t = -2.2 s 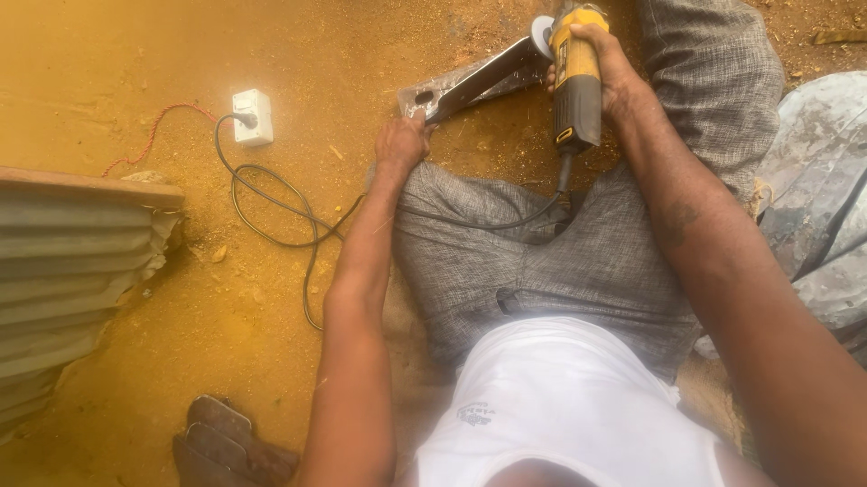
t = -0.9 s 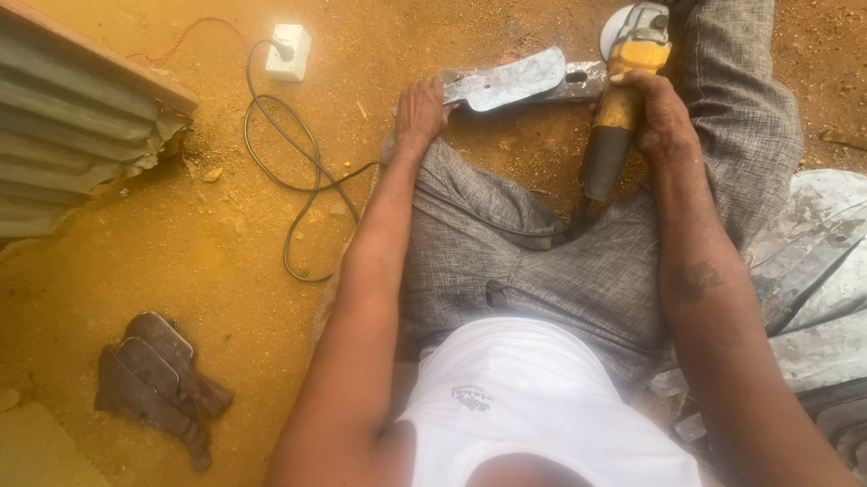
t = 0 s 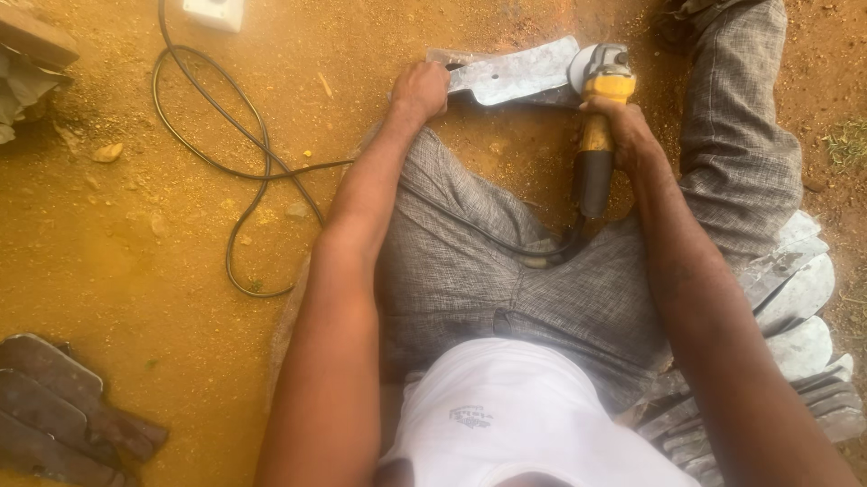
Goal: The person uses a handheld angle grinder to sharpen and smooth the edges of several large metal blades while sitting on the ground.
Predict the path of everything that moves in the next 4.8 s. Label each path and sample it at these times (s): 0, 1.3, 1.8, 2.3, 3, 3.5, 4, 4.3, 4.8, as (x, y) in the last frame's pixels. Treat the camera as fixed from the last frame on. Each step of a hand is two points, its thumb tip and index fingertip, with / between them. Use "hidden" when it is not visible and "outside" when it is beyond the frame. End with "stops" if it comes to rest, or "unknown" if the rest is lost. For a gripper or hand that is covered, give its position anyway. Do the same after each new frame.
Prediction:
yellow and black angle grinder: (597, 129) (585, 136) (578, 139) (565, 144) (566, 141) (578, 135) (586, 127) (537, 148) (552, 144)
left hand: (418, 90)/(428, 98) (437, 99)/(443, 103) (451, 105)/(446, 102) (446, 103)/(446, 102) (438, 106)/(446, 107) (440, 105)/(444, 106) (432, 100)/(441, 110) stops
right hand: (582, 111)/(588, 107) (565, 123)/(577, 114) (555, 126)/(567, 114) (543, 136)/(552, 123) (539, 138)/(550, 125) (558, 126)/(562, 119) (559, 122)/(569, 109) (519, 141)/(521, 130) (533, 137)/(536, 125)

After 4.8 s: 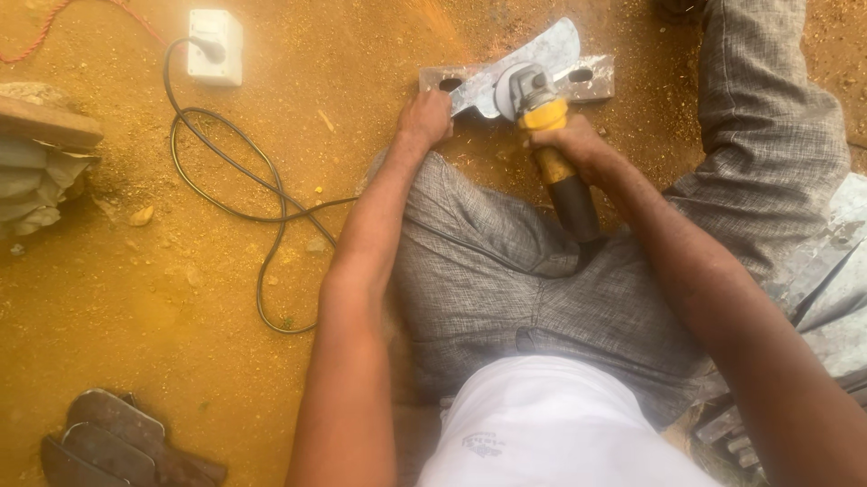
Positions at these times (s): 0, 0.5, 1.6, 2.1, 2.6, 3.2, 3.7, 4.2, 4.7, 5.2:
yellow and black angle grinder: (554, 152) (565, 144) (639, 124) (593, 139) (559, 112) (552, 112) (555, 106) (551, 94) (548, 100) (559, 96)
curved shiny metal blade: (516, 70) (510, 74) (510, 91) (498, 112) stops
left hand: (429, 119)/(437, 126) (435, 118)/(437, 123) (473, 150)/(468, 150) (562, 134)/(549, 151) (550, 116)/(541, 121) (539, 113)/(543, 119) (535, 104)/(541, 113) (529, 93)/(548, 90) (526, 95)/(546, 95) (552, 86)/(545, 111)
right hand: (533, 148)/(535, 134) (543, 140)/(542, 125) (623, 107)/(628, 93) (579, 128)/(579, 119) (536, 107)/(536, 101) (521, 101)/(527, 99) (525, 97)/(531, 99) (516, 86)/(525, 84) (514, 91)/(525, 83) (523, 79)/(526, 82)

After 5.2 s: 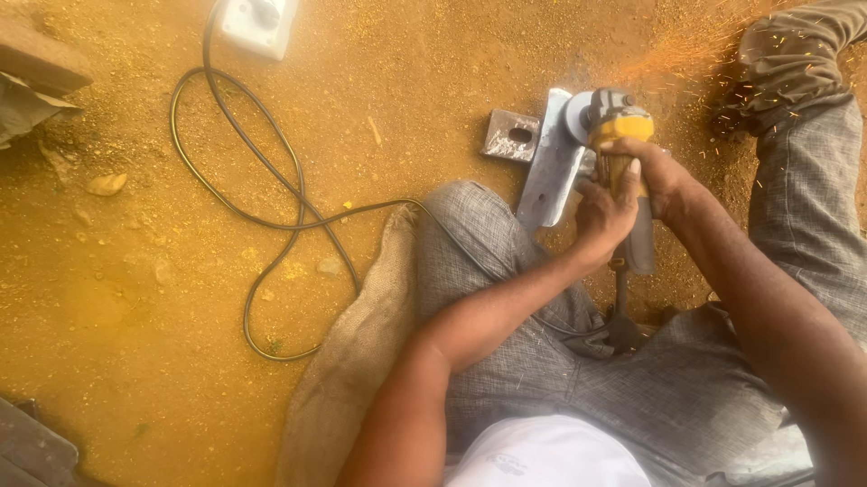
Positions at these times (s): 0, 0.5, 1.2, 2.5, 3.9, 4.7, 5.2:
yellow and black angle grinder: (626, 173) (621, 164) (628, 178) (627, 202) (626, 170) (622, 187) (619, 177)
left hand: (629, 165)/(597, 177) (624, 157)/(576, 174) (630, 175)/(594, 188) (628, 201)/(591, 204) (626, 166)/(596, 180) (629, 191)/(587, 196) (624, 173)/(586, 176)
right hand: (603, 148)/(592, 145) (598, 143)/(587, 140) (606, 159)/(595, 154) (608, 185)/(601, 174) (602, 150)/(592, 148) (611, 174)/(597, 169) (604, 158)/(589, 149)

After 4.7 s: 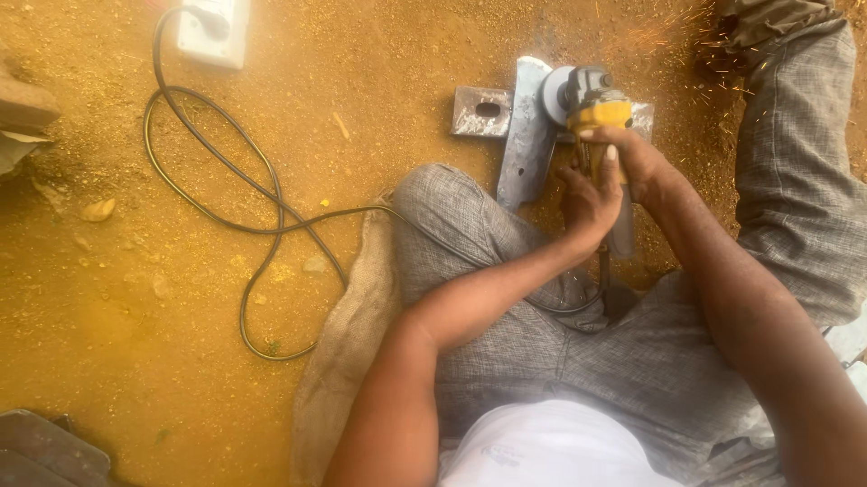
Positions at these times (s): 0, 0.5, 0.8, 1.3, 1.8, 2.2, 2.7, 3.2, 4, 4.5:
yellow and black angle grinder: (607, 157) (601, 147) (605, 182) (709, 176) (746, 195) (745, 189) (635, 164) (601, 135) (601, 144) (609, 150)
curved shiny metal blade: (528, 135) (528, 135) (528, 135) (534, 146) (546, 150) (545, 155) (529, 133) stops
left hand: (612, 161)/(575, 170) (604, 144)/(570, 150) (609, 173)/(576, 164) (500, 180)/(493, 180) (502, 190)/(494, 191) (503, 183)/(497, 187) (602, 161)/(610, 164) (599, 144)/(601, 173) (603, 152)/(605, 189) (606, 157)/(609, 193)
right hand: (592, 145)/(581, 141) (581, 131)/(570, 121) (592, 161)/(583, 152) (715, 156)/(700, 132) (764, 179)/(741, 145) (757, 176)/(742, 140) (641, 155)/(635, 139) (587, 122)/(589, 119) (587, 128)/(593, 121) (590, 133)/(597, 125)

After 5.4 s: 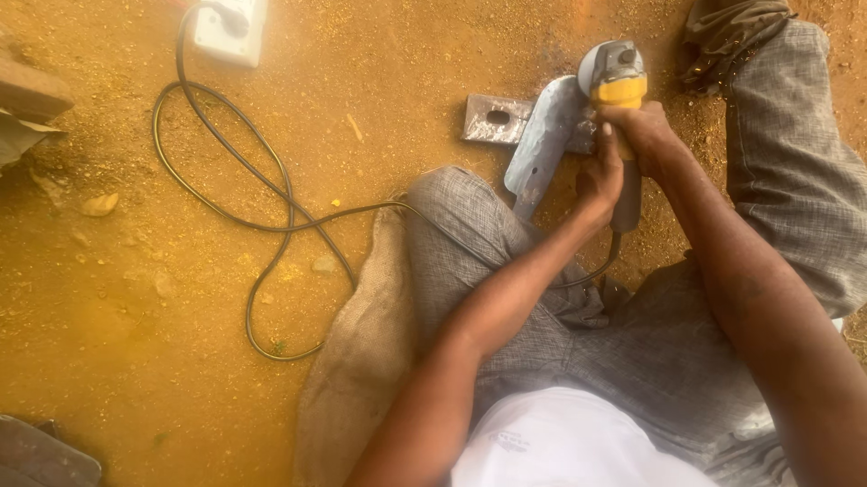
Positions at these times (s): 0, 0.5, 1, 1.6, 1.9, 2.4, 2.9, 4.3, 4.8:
yellow and black angle grinder: (620, 135) (609, 131) (609, 133) (595, 149) (596, 157) (590, 164) (584, 164) (575, 184) (570, 191)
left hand: (605, 130)/(614, 150) (592, 135)/(601, 134) (588, 135)/(604, 141) (583, 157)/(600, 154) (581, 164)/(615, 167) (574, 175)/(603, 172) (573, 186)/(594, 179) (564, 192)/(584, 181) (563, 193)/(581, 179)
right hand: (599, 118)/(601, 114) (587, 124)/(594, 120) (578, 130)/(590, 124) (571, 150)/(581, 141) (573, 154)/(584, 146) (564, 167)/(572, 156) (562, 169)/(574, 163) (553, 193)/(562, 183) (554, 193)/(561, 179)

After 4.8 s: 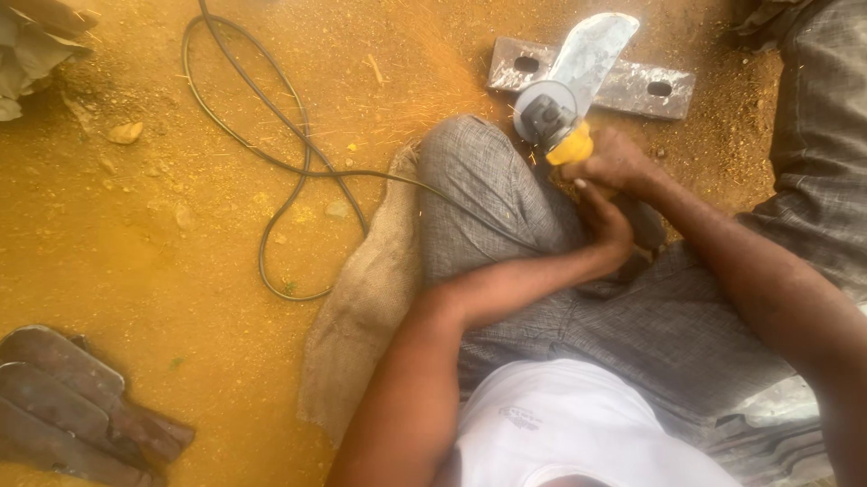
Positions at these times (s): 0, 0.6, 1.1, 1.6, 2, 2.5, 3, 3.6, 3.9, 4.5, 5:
yellow and black angle grinder: (588, 166) (607, 115) (621, 106) (610, 102) (621, 101) (627, 93) (623, 92) (523, 123) (642, 101) (656, 98) (662, 105)
left hand: (580, 167)/(600, 155) (594, 121)/(603, 121) (605, 109)/(601, 114) (600, 110)/(601, 101) (609, 96)/(609, 89) (614, 90)/(613, 99) (604, 98)/(615, 101) (595, 83)/(582, 73) (657, 99)/(647, 87) (646, 91)/(638, 113) (656, 103)/(648, 135)
right hand: (570, 166)/(579, 153) (574, 116)/(581, 106) (594, 103)/(591, 95) (593, 95)/(595, 87) (598, 83)/(600, 76) (597, 82)/(600, 76) (590, 85)/(598, 80) (498, 120)/(493, 92) (619, 81)/(621, 67) (635, 74)/(633, 72) (642, 75)/(640, 74)

